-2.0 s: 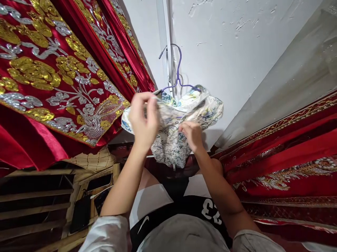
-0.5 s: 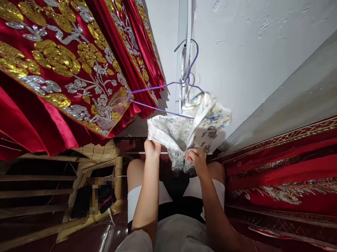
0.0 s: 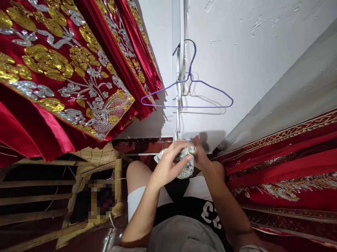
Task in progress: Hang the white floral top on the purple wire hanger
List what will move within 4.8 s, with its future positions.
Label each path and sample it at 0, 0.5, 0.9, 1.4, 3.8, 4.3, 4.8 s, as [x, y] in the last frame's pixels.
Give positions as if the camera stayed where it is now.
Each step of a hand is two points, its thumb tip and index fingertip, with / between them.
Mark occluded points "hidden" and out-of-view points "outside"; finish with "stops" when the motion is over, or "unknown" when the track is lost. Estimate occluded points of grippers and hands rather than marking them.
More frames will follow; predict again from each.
white floral top: [182, 161] [179, 146] [173, 143] [181, 142] [146, 181] [170, 124] [165, 132]
purple wire hanger: [189, 85] [189, 85] [189, 85] [196, 85] hidden hidden [178, 86]
left hand: [189, 155]/[190, 144] [159, 152]/[152, 160] [144, 133]/[144, 139] [154, 115]/[151, 119] unknown
right hand: [193, 134]/[178, 149] [190, 117]/[185, 107] [207, 126]/[204, 129] [203, 125]/[206, 130] [162, 206]/[156, 151] [203, 159]/[197, 154] [182, 156]/[184, 164]

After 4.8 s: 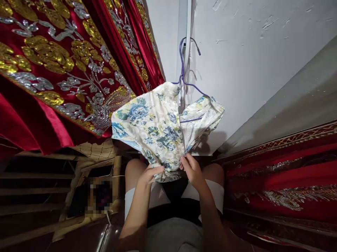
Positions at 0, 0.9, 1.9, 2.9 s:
white floral top: [164, 132] [188, 127] [172, 126] [189, 165]
left hand: [166, 165]/[167, 160] [185, 155]/[186, 159] [125, 123]/[128, 118] [181, 160]/[187, 144]
right hand: [181, 157]/[182, 165] [189, 121]/[186, 125] [185, 144]/[186, 154] [185, 161]/[190, 160]

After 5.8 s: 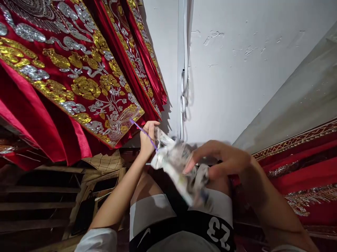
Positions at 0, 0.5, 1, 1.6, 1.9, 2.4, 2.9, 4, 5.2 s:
white floral top: [182, 168] [132, 190] [170, 136] [175, 140] [175, 137] [177, 134] [184, 131] [186, 136] [192, 170]
purple wire hanger: [150, 140] [155, 143] [187, 90] [188, 100] stops
left hand: [155, 123]/[161, 126] [172, 118]/[185, 122] [159, 156]/[165, 149] [181, 169]/[176, 160] [181, 169]/[179, 162] [173, 166]/[170, 163] [186, 160]/[186, 163] [152, 134]/[153, 136] [182, 173]/[171, 177]
right hand: [201, 164]/[191, 151] [185, 164]/[184, 139] [206, 125]/[208, 99] [184, 167]/[190, 174] [184, 166]/[189, 173] [185, 167]/[183, 171] [187, 138]/[189, 143] [189, 154]/[192, 160] [196, 158]/[198, 154]

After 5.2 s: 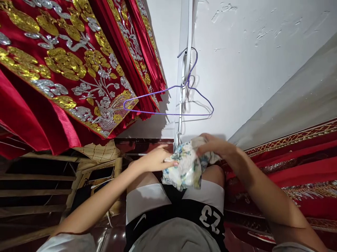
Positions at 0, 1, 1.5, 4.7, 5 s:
white floral top: [189, 163] [178, 133] [165, 136] [167, 132] [170, 130]
left hand: [178, 166]/[167, 169] [155, 120]/[152, 121] [147, 83]/[131, 91] unknown
right hand: [194, 152]/[196, 148] [206, 118]/[202, 117] [197, 124]/[196, 125] [181, 153]/[185, 162] [183, 151]/[182, 161]

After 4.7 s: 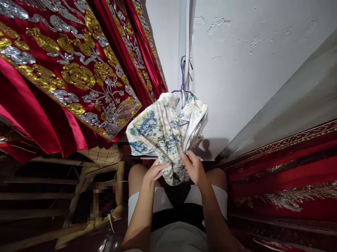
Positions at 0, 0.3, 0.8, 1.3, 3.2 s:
white floral top: [168, 134] [171, 132] [174, 131] [174, 135] [189, 161]
right hand: [182, 155]/[186, 164] [184, 153]/[183, 163] [187, 110]/[185, 119] [179, 109]/[180, 119] [193, 142]/[181, 154]

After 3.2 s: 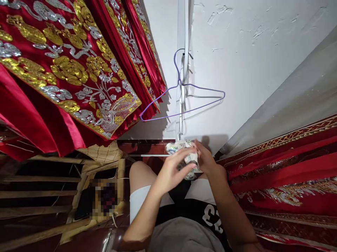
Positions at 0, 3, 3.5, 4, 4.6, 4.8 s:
white floral top: [189, 158] [192, 120] [136, 171] [174, 122] [176, 133] [175, 131]
purple wire hanger: [180, 88] [157, 77] [144, 128] [199, 75] [188, 91] [188, 91]
left hand: [196, 166]/[199, 153] [145, 101]/[141, 106] [176, 120]/[174, 116] [154, 134]/[162, 131] [176, 161]/[172, 152] [176, 162]/[173, 152]

